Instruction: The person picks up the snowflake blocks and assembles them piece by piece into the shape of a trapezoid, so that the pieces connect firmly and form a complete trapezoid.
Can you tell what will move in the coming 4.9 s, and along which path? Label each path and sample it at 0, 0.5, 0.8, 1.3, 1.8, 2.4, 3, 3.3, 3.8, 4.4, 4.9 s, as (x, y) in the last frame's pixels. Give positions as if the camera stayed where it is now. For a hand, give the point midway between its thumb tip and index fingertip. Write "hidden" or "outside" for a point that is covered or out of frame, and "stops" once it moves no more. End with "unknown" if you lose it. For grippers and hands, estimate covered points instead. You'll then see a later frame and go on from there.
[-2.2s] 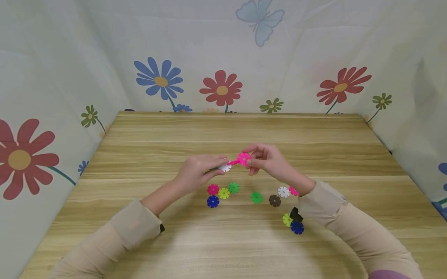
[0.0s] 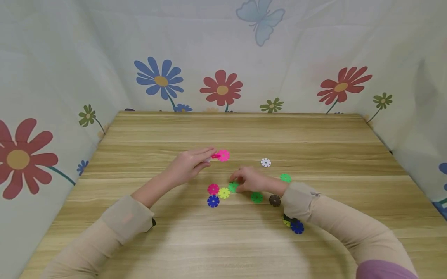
multicolored snowflake block chain: (211, 158) (209, 159) (211, 160) (217, 161) (218, 164) (218, 166) (211, 182) (209, 183) (199, 179) (183, 170) (182, 169)
pink snowflake block: (225, 154) (223, 156) (225, 157) (228, 159) (230, 162) (230, 163) (227, 160) (225, 160) (215, 155) (193, 145) (190, 144)
green snowflake block: (233, 187) (236, 186) (240, 175) (243, 158) (240, 161) (240, 162) (236, 152) (234, 153) (221, 148) (196, 137) (192, 135)
right hand: (228, 185) (231, 185) (236, 173) (241, 157) (239, 162) (238, 162) (233, 150) (231, 150) (229, 150) (220, 186) (219, 191)

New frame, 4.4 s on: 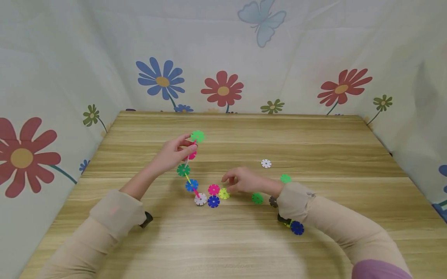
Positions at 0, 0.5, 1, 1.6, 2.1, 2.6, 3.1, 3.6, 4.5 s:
multicolored snowflake block chain: (184, 170) (183, 169) (187, 168) (205, 177) (215, 181) (219, 183) (223, 183) (225, 185) (229, 187)
pink snowflake block: (194, 146) (191, 144) (190, 143) (204, 149) (214, 153) (219, 155) (221, 156) (222, 158) (223, 161)
green snowflake block: (198, 137) (193, 135) (190, 133) (202, 139) (214, 144) (219, 146) (219, 146) (221, 148) (221, 151)
yellow snowflake block: (224, 193) (224, 193) (230, 189) (236, 160) (230, 153) (229, 150) (228, 151) (228, 154) (228, 157)
left hand: (193, 141) (189, 137) (187, 132) (202, 139) (212, 143) (215, 145) (216, 145) (217, 147) (222, 152)
right hand: (221, 186) (219, 192) (225, 188) (233, 161) (228, 153) (228, 152) (226, 154) (225, 157) (225, 159)

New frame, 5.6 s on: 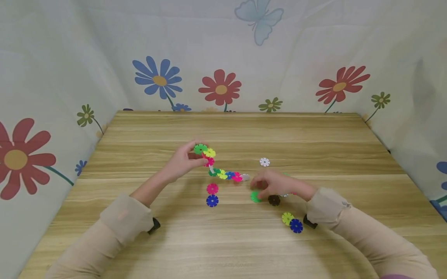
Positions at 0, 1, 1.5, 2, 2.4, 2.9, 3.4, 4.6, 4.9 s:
multicolored snowflake block chain: (215, 172) (222, 172) (223, 174) (223, 175) (223, 176) (224, 176) (227, 177) (235, 180) (236, 179)
green snowflake block: (200, 149) (206, 154) (209, 156) (210, 154) (210, 153) (210, 153) (210, 154) (211, 160) (210, 161)
yellow snowflake block: (210, 153) (216, 156) (219, 158) (220, 157) (220, 156) (220, 155) (220, 158) (223, 161) (222, 162)
green snowflake block: (256, 197) (248, 168) (234, 159) stops
left hand: (206, 153) (211, 157) (214, 158) (215, 158) (215, 157) (215, 157) (216, 158) (221, 161) (221, 162)
right hand: (248, 192) (243, 167) (230, 158) stops

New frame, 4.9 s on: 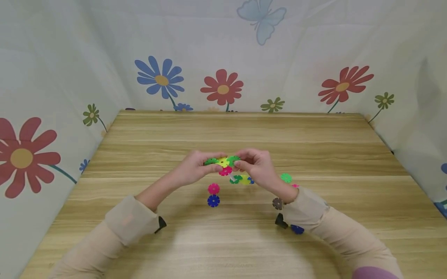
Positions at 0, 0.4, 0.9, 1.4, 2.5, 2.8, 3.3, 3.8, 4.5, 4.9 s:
multicolored snowflake block chain: (236, 179) (233, 180) (228, 178) (225, 177) (229, 172) (229, 172) (230, 171) (230, 174) (234, 173) (237, 174)
yellow snowflake block: (223, 162) (224, 164) (219, 161) (216, 163) (220, 158) (220, 158) (222, 161) (221, 164) (216, 163) (213, 164)
white snowflake block: hidden hidden hidden (266, 162) (248, 155) (243, 156) (241, 159) (240, 161) (239, 161) (237, 164)
right hand: (229, 159) (227, 161) (234, 157) (258, 159) (242, 152) (238, 154) (235, 157) (235, 157) (233, 158) (232, 162)

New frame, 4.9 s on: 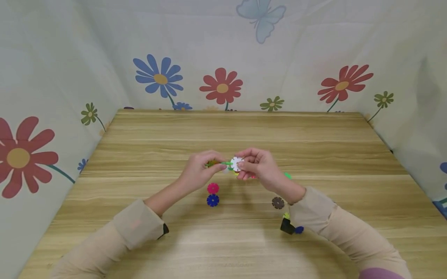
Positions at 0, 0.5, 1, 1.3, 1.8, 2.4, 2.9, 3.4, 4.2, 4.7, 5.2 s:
multicolored snowflake block chain: (236, 174) (233, 174) (232, 174) (231, 179) (224, 175) (221, 174) (223, 173) (226, 176) (230, 181) (227, 184) (227, 177)
green snowflake block: (227, 164) (227, 165) (226, 162) (225, 162) (216, 159) (214, 159) (217, 160) (221, 161) (221, 162) (222, 165) (216, 162)
white snowflake block: (237, 164) (234, 165) (236, 162) (234, 163) (225, 158) (224, 159) (226, 159) (231, 161) (232, 162) (232, 165) (227, 161)
white snowflake block: (284, 191) (284, 191) (284, 191) (284, 191) (284, 191) (284, 190) (279, 173) (253, 161) (243, 160) (242, 164) (235, 158)
right hand: (231, 161) (230, 161) (230, 158) (235, 156) (272, 178) (277, 189) (271, 172) (250, 160) (239, 160) (236, 165) (230, 159)

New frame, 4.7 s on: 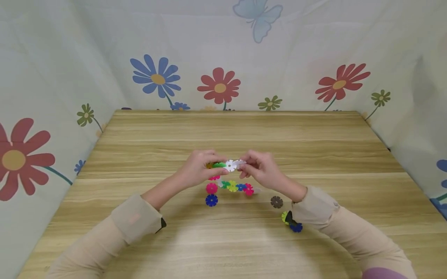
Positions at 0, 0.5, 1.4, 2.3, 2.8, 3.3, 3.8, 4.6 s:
multicolored snowflake block chain: (226, 184) (225, 177) (207, 166) (206, 166) (210, 167) (214, 169) (217, 171) (216, 174)
green snowflake block: (220, 165) (214, 162) (193, 151) (191, 151) (196, 152) (201, 156) (206, 161) hidden
white snowflake block: (230, 165) (225, 161) (202, 149) (200, 149) (206, 150) (211, 156) (216, 159) (217, 164)
white snowflake block: (240, 164) (233, 158) (210, 146) (208, 145) (213, 147) (219, 153) (223, 156) (225, 161)
pink snowflake block: (212, 188) (212, 188) (212, 188) (216, 187) (224, 186) (234, 159) (236, 155) (235, 161)
left hand: (225, 167) (224, 162) (202, 149) (200, 149) (205, 151) (210, 155) (215, 160) (217, 164)
right hand: (235, 165) (228, 159) (212, 183) (211, 187) (224, 183) (233, 157) (233, 151) (231, 157)

